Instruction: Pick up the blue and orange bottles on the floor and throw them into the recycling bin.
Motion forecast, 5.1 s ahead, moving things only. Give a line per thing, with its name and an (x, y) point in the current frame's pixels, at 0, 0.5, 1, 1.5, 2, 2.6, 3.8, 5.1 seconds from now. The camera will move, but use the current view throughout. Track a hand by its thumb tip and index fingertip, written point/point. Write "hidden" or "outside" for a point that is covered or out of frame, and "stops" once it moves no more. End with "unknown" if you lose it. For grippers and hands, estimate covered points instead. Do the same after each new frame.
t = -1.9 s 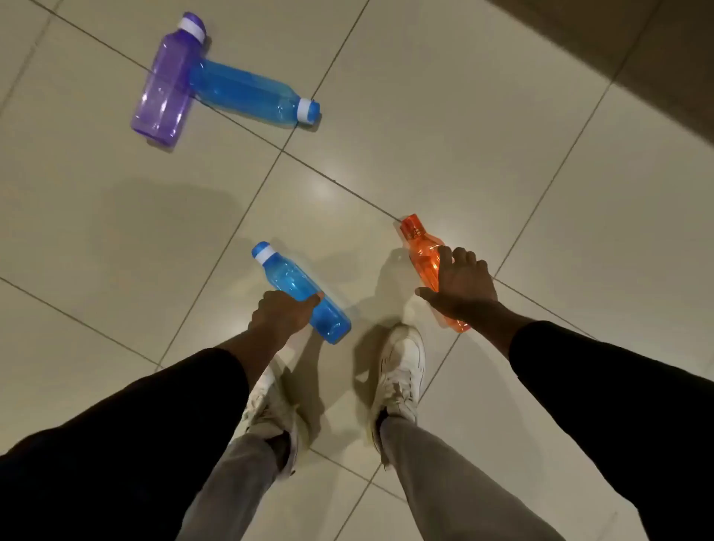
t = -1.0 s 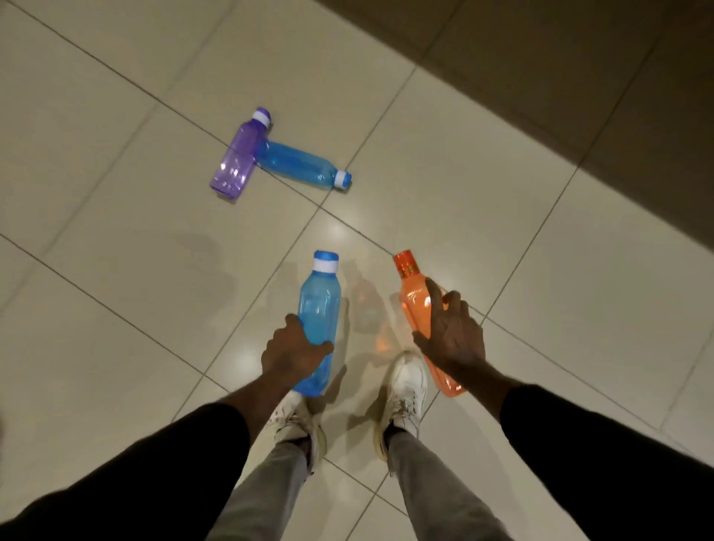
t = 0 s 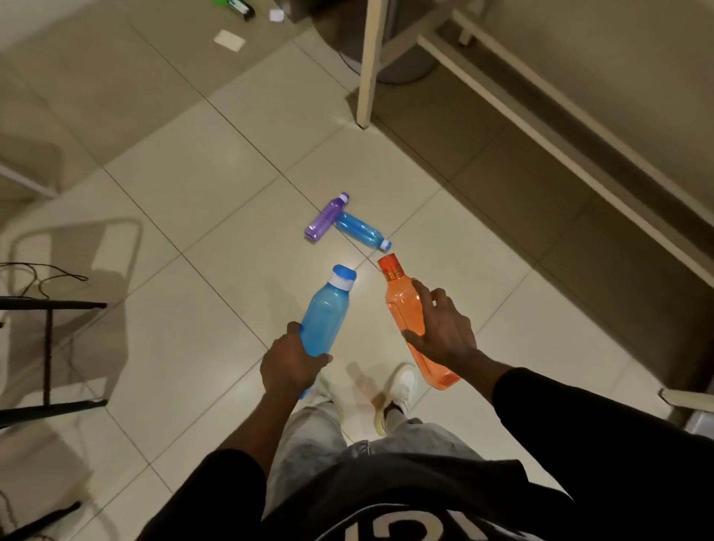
blue plastic bottle with white band: (322, 323) (203, 271) (123, 161) (38, 29) outside outside outside outside
orange plastic bottle: (416, 322) (353, 244) (271, 123) outside outside outside outside outside
left hand: (329, 353)/(296, 332) (228, 295)/(192, 283) (155, 184)/(116, 178) (74, 61)/(42, 59) outside outside outside outside
right hand: (402, 331)/(417, 280) (335, 250)/(367, 206) (250, 118)/(278, 80) outside outside outside outside outside

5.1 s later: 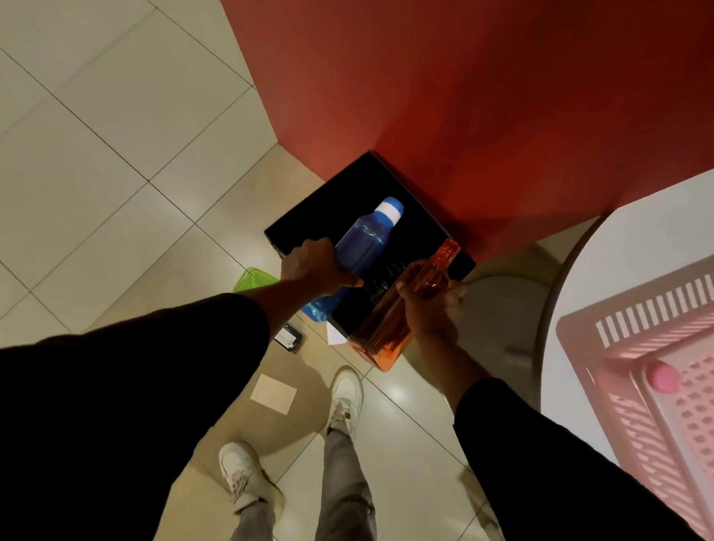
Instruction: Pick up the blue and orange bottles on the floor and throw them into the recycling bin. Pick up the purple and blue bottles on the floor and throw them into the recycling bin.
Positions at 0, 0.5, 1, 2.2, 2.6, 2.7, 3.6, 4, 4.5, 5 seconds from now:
blue plastic bottle with white band: (353, 257) (379, 250) (348, 253) hidden hidden hidden hidden hidden hidden hidden
orange plastic bottle: (405, 308) (405, 293) (387, 284) hidden hidden hidden hidden hidden hidden hidden
left hand: (365, 282)/(331, 253) (382, 279)/(354, 245) (358, 342)/(341, 292) outside outside outside outside outside outside outside
right hand: (401, 283)/(449, 285) (404, 271)/(441, 277) (371, 342)/(401, 327) outside outside outside outside outside outside outside

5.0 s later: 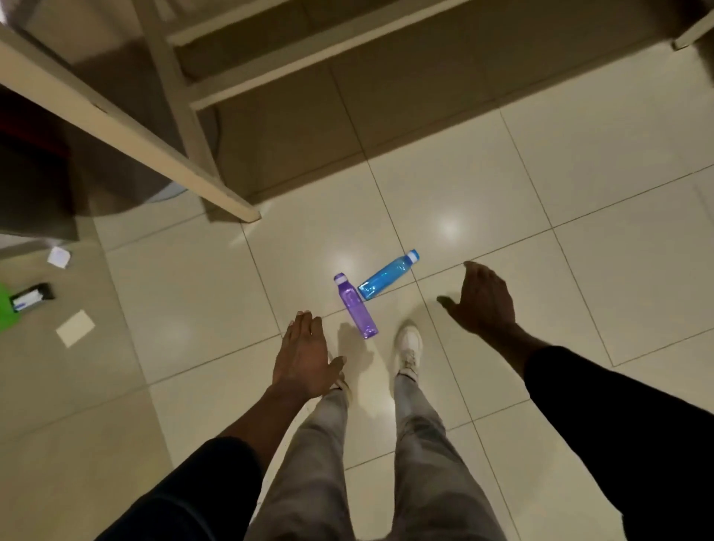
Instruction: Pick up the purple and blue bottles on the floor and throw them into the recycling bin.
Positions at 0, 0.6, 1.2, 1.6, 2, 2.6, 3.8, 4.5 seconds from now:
purple plastic bottle with white band: (357, 307) (357, 307) (355, 306) (340, 303) (333, 313) (287, 332) (48, 453) outside
blue plastic bottle with white band: (387, 276) (387, 276) (389, 276) (394, 283) (390, 308) (377, 318) (117, 372) outside
left hand: (344, 352)/(315, 311) (350, 314)/(338, 308) (368, 312)/(356, 313) (352, 312)/(334, 311) (344, 325)/(321, 324) (304, 355)/(264, 362) outside outside
right hand: (441, 302)/(471, 269) (394, 296)/(415, 280) (375, 270)/(410, 262) (380, 285)/(404, 263) (378, 317)/(398, 279) (357, 347)/(365, 278) (17, 453)/outside outside

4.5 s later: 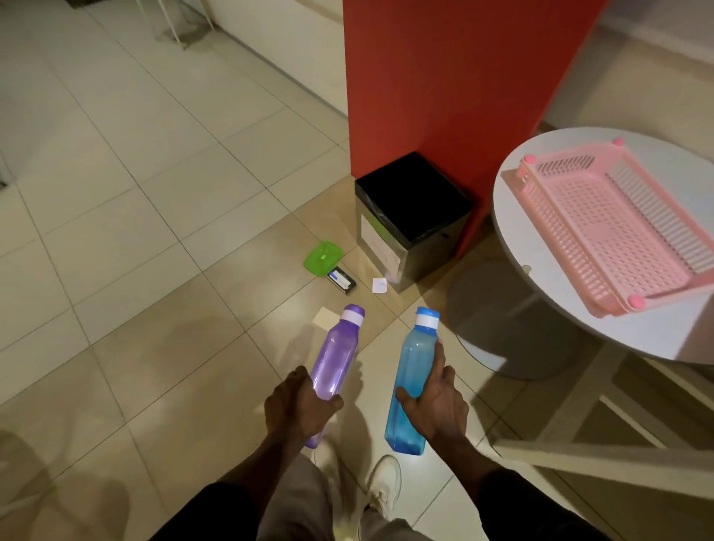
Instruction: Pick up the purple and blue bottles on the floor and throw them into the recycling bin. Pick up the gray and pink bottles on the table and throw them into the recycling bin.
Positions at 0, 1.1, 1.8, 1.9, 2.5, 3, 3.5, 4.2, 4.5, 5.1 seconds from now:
purple plastic bottle with white band: (331, 370) (332, 265) (385, 234) (392, 230) (407, 228) (404, 223) (404, 223) (404, 223) hidden hidden
blue plastic bottle with white band: (414, 383) (387, 267) (429, 243) (432, 242) (422, 241) (402, 232) (402, 232) hidden hidden hidden
left hand: (343, 392)/(310, 380) (331, 228)/(313, 224) (395, 184)/(380, 182) (400, 180)/(387, 178) (412, 187)/(397, 173) (389, 208)/(390, 182) (377, 224)/(392, 190) (391, 319)/(431, 289) (425, 413)/(478, 387) outside
right hand: (394, 382)/(437, 344) (368, 219)/(401, 211) (422, 188)/(453, 188) (426, 187)/(455, 189) (423, 191)/(444, 198) (397, 197)/(417, 205) (401, 214)/(434, 221) (421, 324)/(468, 349) (457, 450)/(513, 494) outside

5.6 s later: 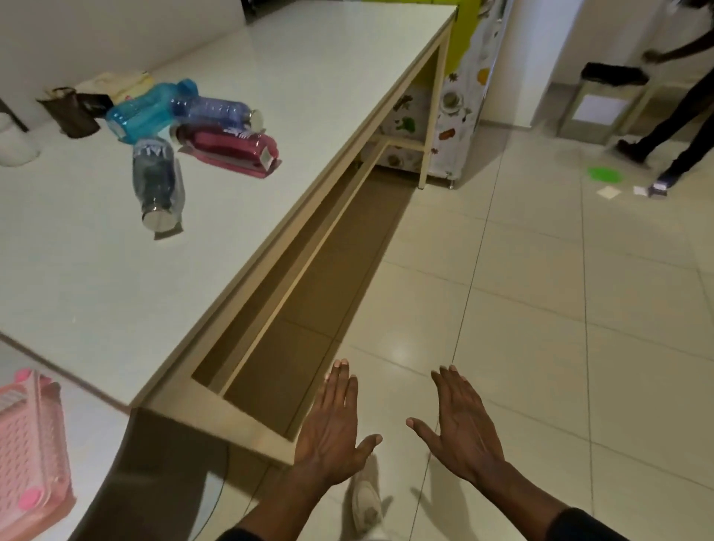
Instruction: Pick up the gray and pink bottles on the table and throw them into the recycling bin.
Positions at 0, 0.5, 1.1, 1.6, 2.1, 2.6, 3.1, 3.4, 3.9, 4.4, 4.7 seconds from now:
gray bottle with steel cap: (156, 182) (156, 182) (156, 182) (156, 182) (152, 181) (154, 196) (157, 300) (162, 403) outside outside outside
pink bottle with steel cap: (226, 147) (226, 147) (226, 147) (221, 146) (229, 161) (219, 163) (191, 231) (187, 301) (248, 540) outside outside
left hand: (383, 422)/(349, 364) (331, 270)/(292, 235) (247, 201)/(191, 177) (182, 175)/(118, 148) (180, 183)/(130, 170) (187, 183)/(123, 184) (196, 272)/(113, 295) (205, 360)/(119, 422) outside outside outside
right hand: (409, 407)/(436, 363) (344, 245)/(362, 211) (261, 155)/(263, 117) (211, 147)/(215, 111) (215, 158)/(211, 120) (210, 155)/(194, 120) (202, 222)/(153, 187) (205, 306)/(136, 264) outside/(187, 539) outside outside

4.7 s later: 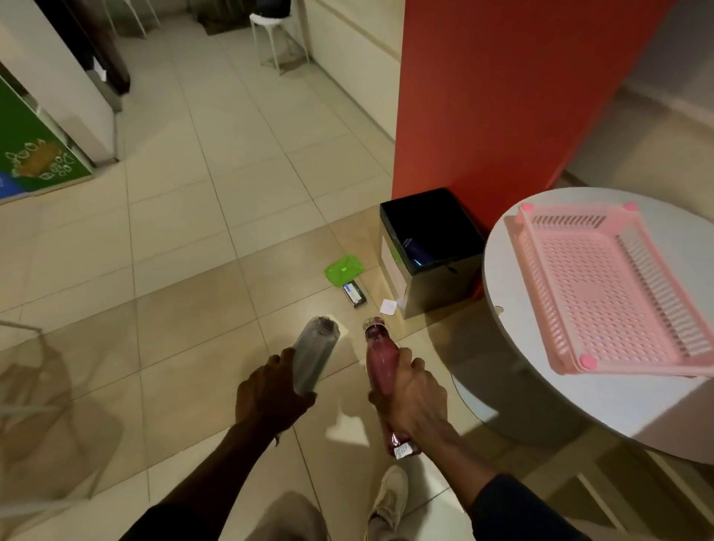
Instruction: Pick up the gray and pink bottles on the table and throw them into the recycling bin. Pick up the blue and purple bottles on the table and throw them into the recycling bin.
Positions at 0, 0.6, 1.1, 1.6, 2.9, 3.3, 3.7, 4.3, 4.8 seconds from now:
gray bottle with steel cap: (306, 369) (322, 304) (355, 270) (375, 250) (435, 247) (425, 261) (425, 261) (425, 261) hidden
pink bottle with steel cap: (389, 386) (384, 299) (400, 255) (428, 231) (437, 224) hidden hidden hidden hidden
left hand: (322, 389)/(295, 348) (327, 300)/(315, 271) (356, 253)/(350, 232) (389, 226)/(383, 204) (429, 225)/(424, 202) (407, 234)/(421, 211) (405, 242)/(432, 225) (420, 290)/(461, 283) (376, 423)/(438, 422)
right hand: (368, 392)/(399, 358) (369, 299)/(400, 284) (389, 249)/(418, 248) (415, 226)/(441, 231) (438, 225)/(454, 239) (418, 227)/(438, 240) (432, 225)/(456, 242) (432, 305)/(457, 344) (372, 455)/(394, 524)

